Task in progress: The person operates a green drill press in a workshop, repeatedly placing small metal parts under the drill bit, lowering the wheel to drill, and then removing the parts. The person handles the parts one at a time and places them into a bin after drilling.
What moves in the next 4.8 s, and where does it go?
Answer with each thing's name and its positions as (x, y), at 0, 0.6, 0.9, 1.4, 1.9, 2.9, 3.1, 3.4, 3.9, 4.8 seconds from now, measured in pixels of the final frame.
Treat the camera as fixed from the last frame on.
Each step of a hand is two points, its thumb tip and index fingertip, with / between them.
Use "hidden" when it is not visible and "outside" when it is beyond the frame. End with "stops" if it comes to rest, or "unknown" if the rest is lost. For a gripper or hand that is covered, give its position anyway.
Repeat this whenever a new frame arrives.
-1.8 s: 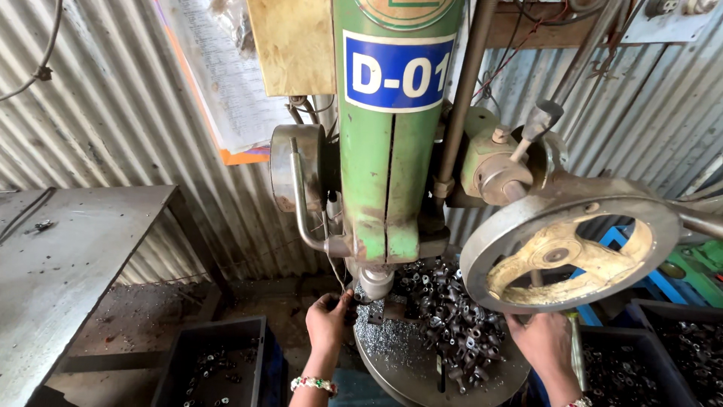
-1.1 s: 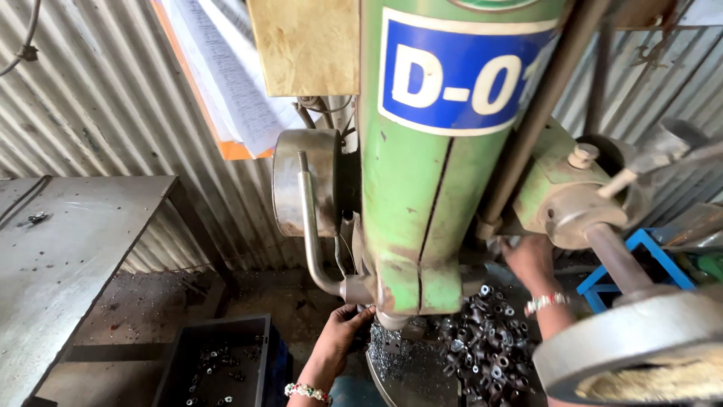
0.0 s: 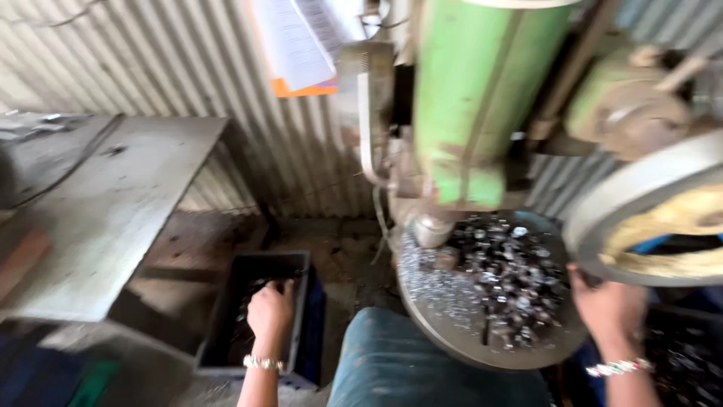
drill press feed wheel: (664, 220) (649, 218) (661, 219) (684, 219) (684, 232) (705, 244) (716, 253) (709, 306) (685, 238) (702, 317)
small dark metal part: hidden (463, 291) (454, 292) (386, 257) (399, 248) (407, 252) (404, 251) (402, 254) (375, 238) (401, 250)
left hand: (293, 278)/(282, 289) (454, 303)/(458, 293) (448, 298)/(451, 296) (393, 266)/(387, 247) (405, 253)/(403, 243) (408, 246)/(413, 241) (405, 246)/(407, 242) (405, 251)/(407, 252) (368, 230)/(366, 242) (410, 242)/(413, 252)
right hand: (572, 267)/(598, 265) (568, 273)/(597, 255) (569, 272)/(596, 259) (573, 268)/(598, 250) (573, 266)/(620, 253) (570, 270)/(603, 254) (561, 256)/(588, 244) (537, 176)/(560, 177) (570, 273)/(613, 254) (537, 198)/(573, 180)

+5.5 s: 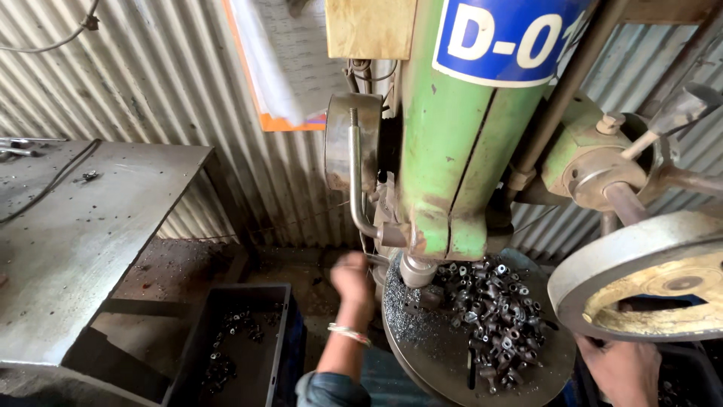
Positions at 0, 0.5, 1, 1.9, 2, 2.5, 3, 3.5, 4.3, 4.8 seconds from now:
drill press feed wheel: (661, 280) (608, 298) (661, 269) (633, 262) (645, 262) (654, 271) (664, 294) (651, 357) (654, 285) (626, 270)
small dark metal part: (368, 260) (230, 340) hidden hidden hidden hidden hidden hidden hidden hidden
small dark metal part: hidden hidden (468, 352) (378, 294) (377, 288) (382, 288) (387, 285) (384, 296) (338, 268) (379, 282)
left hand: (351, 250)/(354, 261) (247, 328)/(228, 349) (488, 388)/(470, 361) (388, 302)/(377, 284) (388, 298)/(376, 280) (395, 296)/(389, 281) (389, 282)/(393, 274) (389, 294)/(391, 292) (337, 262)/(341, 271) (375, 272)/(376, 286)
right hand: (579, 329)/(608, 301) (540, 289)/(572, 277) (553, 287)/(571, 270) (540, 281)/(567, 271) (541, 282)/(563, 270) (548, 293)/(570, 278) (607, 288)/(586, 268) (527, 254)/(585, 236) (553, 306)/(587, 290) (545, 302)/(596, 275)

